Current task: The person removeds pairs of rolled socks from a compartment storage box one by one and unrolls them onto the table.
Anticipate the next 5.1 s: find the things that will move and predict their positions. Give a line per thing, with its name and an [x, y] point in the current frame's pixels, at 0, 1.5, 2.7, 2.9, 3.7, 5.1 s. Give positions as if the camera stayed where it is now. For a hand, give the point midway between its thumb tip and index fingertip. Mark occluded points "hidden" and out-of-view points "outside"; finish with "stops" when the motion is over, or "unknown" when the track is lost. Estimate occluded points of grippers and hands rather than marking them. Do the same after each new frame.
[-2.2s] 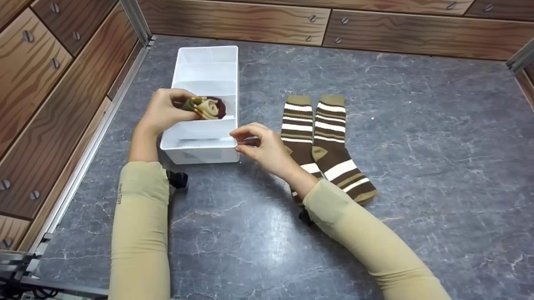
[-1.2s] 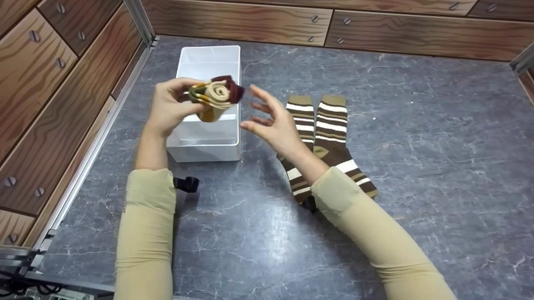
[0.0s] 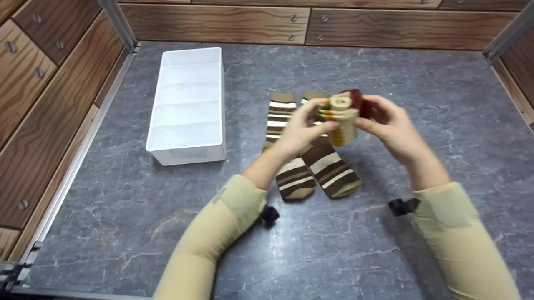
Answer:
cream sock with maroon cuff and stripes: [344, 116] [391, 147] [372, 147] [372, 146] [376, 148] [376, 152]
left hand: [341, 120] [402, 146] [367, 142] [365, 143] [363, 142] [378, 151]
right hand: [358, 117] [405, 148] [392, 138] [390, 137] [397, 140] [386, 175]

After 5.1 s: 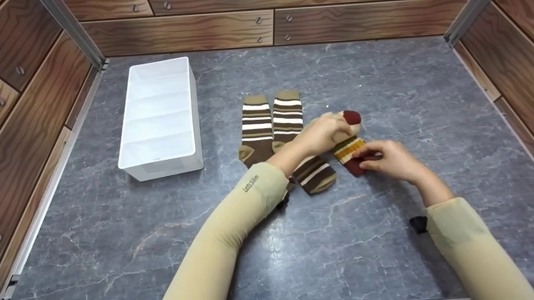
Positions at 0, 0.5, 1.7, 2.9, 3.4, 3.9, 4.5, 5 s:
cream sock with maroon cuff and stripes: [349, 143] [346, 141] [343, 136] [350, 140] [350, 141] [351, 141] [352, 142] [360, 140]
left hand: [351, 142] [341, 124] [345, 102] [345, 97] [355, 109] [346, 97] [352, 108] [348, 111]
right hand: [361, 165] [361, 178] [363, 173] [366, 179] [366, 179] [368, 185] [368, 196] [395, 183]

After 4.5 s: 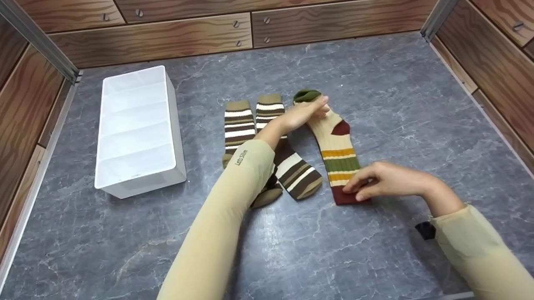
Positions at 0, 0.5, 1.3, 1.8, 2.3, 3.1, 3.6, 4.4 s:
cream sock with maroon cuff and stripes: [335, 144] [343, 142] [354, 130] [355, 122] [339, 127] [337, 130] stops
left hand: [333, 109] [331, 113] [331, 109] [348, 135] [377, 171] [333, 110] [322, 117] [329, 118]
right hand: [355, 198] [380, 182] [396, 154] [391, 118] [351, 104] [363, 140] [363, 155] [362, 150]

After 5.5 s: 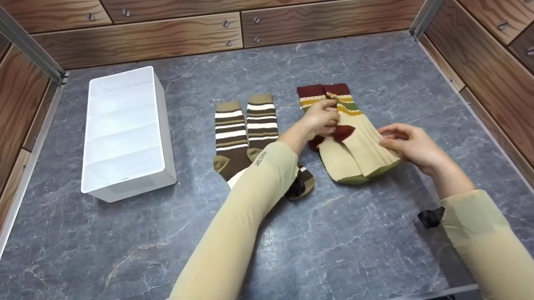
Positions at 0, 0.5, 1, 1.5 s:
left hand: [344, 115] [335, 111] [335, 116] [329, 112]
right hand: [382, 141] [384, 141] [361, 130] [358, 130]

